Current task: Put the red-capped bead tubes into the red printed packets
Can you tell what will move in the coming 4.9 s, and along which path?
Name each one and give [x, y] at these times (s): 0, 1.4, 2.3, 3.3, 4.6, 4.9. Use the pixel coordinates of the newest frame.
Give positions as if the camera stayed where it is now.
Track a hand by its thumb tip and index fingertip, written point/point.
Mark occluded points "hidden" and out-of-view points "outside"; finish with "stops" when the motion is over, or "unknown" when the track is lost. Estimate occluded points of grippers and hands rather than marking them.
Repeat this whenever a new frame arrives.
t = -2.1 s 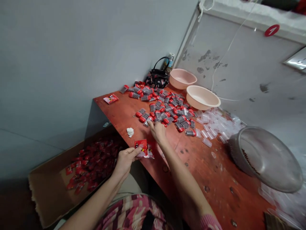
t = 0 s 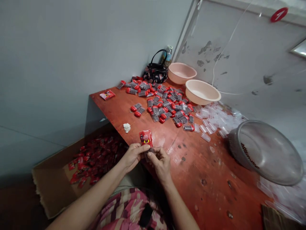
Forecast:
red printed packet: [145, 141] [112, 141] hidden hidden hidden hidden
red-capped bead tube: [148, 151] [116, 144] hidden hidden hidden hidden
red printed packet: [151, 140] [151, 140] [147, 143] [120, 135] [138, 136] [139, 136]
red-capped bead tube: [140, 112] [140, 112] [140, 112] [139, 135] [144, 149] [144, 151]
left hand: [149, 147]/[152, 149] [117, 150]/[123, 148] [143, 146]/[144, 139] [123, 136]/[123, 135] [143, 141]/[144, 144] [144, 143]/[146, 148]
right hand: [151, 153]/[152, 152] [144, 152]/[145, 150] [151, 140]/[154, 134] [144, 135]/[140, 136] [149, 148]/[145, 146] [148, 148]/[144, 148]

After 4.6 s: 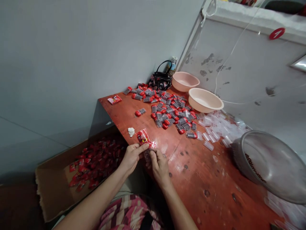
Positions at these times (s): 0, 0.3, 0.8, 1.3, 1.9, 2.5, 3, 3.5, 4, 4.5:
red printed packet: [144, 140] [145, 141] [146, 143] [146, 142] [147, 144] [146, 144] [145, 146] [140, 151] hidden hidden
left hand: [148, 146]/[149, 149] [148, 148]/[150, 153] [151, 150]/[151, 155] [149, 150]/[151, 152] [148, 149]/[150, 151] [147, 149]/[149, 152] [148, 150]/[150, 152] [142, 156]/[147, 158] [150, 154]/[151, 145] [148, 149]/[152, 145]
right hand: [153, 153]/[149, 150] [152, 153]/[148, 152] [155, 153]/[150, 154] [155, 153]/[152, 152] [153, 159]/[153, 155] [154, 156]/[153, 153] [152, 162]/[152, 156] [146, 160]/[151, 158] [160, 154]/[159, 157] [157, 146]/[158, 142]

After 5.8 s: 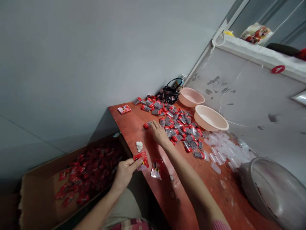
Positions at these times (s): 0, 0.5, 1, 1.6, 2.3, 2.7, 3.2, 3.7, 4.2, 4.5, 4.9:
red printed packet: hidden [130, 155] [154, 164] [164, 170] [172, 169] [174, 170] [177, 172] [178, 175] [148, 168] hidden hidden
red-capped bead tube: [148, 125] [150, 144] [161, 174] [168, 177] [168, 176] [171, 178] [173, 182] [173, 181] [146, 169] hidden hidden
right hand: [155, 131]/[150, 125] [152, 148]/[151, 150] [160, 178]/[157, 175] [165, 182]/[162, 179] [164, 180]/[162, 177] [165, 180]/[162, 178] [167, 181]/[165, 180] [170, 180]/[169, 175] [161, 181]/[163, 179] [176, 175]/[174, 180] [174, 172]/[172, 175]

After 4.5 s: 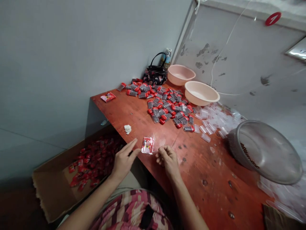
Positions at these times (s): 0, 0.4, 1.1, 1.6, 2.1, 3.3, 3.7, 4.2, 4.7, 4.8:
red printed packet: [148, 145] [149, 145] [151, 146] [154, 146] [146, 144] [154, 141] [153, 141] [155, 144] [147, 144] [149, 143]
red-capped bead tube: [189, 128] [189, 128] [189, 128] [189, 128] [189, 130] [157, 153] [156, 153] [155, 157] [151, 154] [152, 154]
left hand: [138, 150]/[137, 141] [147, 145]/[150, 142] [149, 147]/[151, 142] [155, 148]/[155, 148] [147, 143]/[146, 145] [157, 146]/[158, 147] [156, 147]/[157, 149] [156, 150]/[157, 155] [151, 149]/[152, 151] [149, 147]/[151, 150]
right hand: [161, 148]/[160, 152] [159, 146]/[158, 149] [156, 144]/[157, 141] [166, 135]/[167, 136] [188, 126]/[191, 129] [160, 156]/[163, 151] [160, 154]/[163, 151] [159, 154]/[163, 153] [157, 158]/[159, 155] [156, 158]/[158, 156]

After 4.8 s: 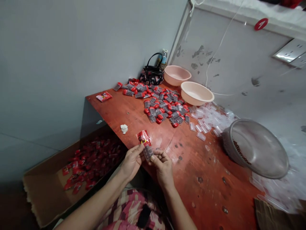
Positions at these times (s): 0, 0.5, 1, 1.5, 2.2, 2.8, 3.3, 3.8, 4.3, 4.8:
red printed packet: [145, 142] [143, 143] [141, 144] [147, 149] [148, 141] [156, 138] [157, 143] hidden hidden hidden
red-capped bead tube: [148, 152] [146, 152] [146, 154] [143, 156] [144, 150] [159, 146] [160, 154] hidden hidden hidden
left hand: [145, 146]/[147, 148] [146, 147]/[146, 150] [146, 150]/[146, 153] [149, 158]/[146, 160] [143, 142]/[148, 144] [154, 146]/[157, 146] [160, 148]/[161, 150] [128, 152]/[129, 146] [145, 145]/[148, 140] [149, 147]/[148, 142]
right hand: [152, 156]/[154, 154] [151, 159]/[152, 157] [152, 157]/[153, 151] [150, 139]/[149, 142] [147, 156]/[148, 150] [160, 151]/[159, 148] [159, 153]/[161, 152] [159, 150]/[159, 151] [156, 148]/[155, 150] [154, 141]/[155, 135]

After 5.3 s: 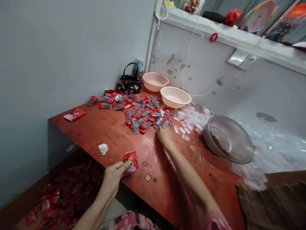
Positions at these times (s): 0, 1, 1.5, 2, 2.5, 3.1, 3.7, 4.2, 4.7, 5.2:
red printed packet: [129, 159] [122, 156] [124, 156] [129, 156] [130, 157] [129, 162] [130, 162] [129, 166] [120, 171] hidden
red-capped bead tube: hidden [130, 163] [130, 165] [132, 171] [134, 171] [131, 175] [131, 176] [131, 181] hidden hidden
right hand: [157, 130]/[159, 130] [135, 172]/[132, 168] [134, 172]/[132, 169] [136, 172]/[133, 170] [136, 171]/[137, 168] [136, 175]/[137, 174] [135, 177]/[137, 176] [136, 178]/[138, 176] [125, 181]/[130, 180] [137, 171]/[138, 174]

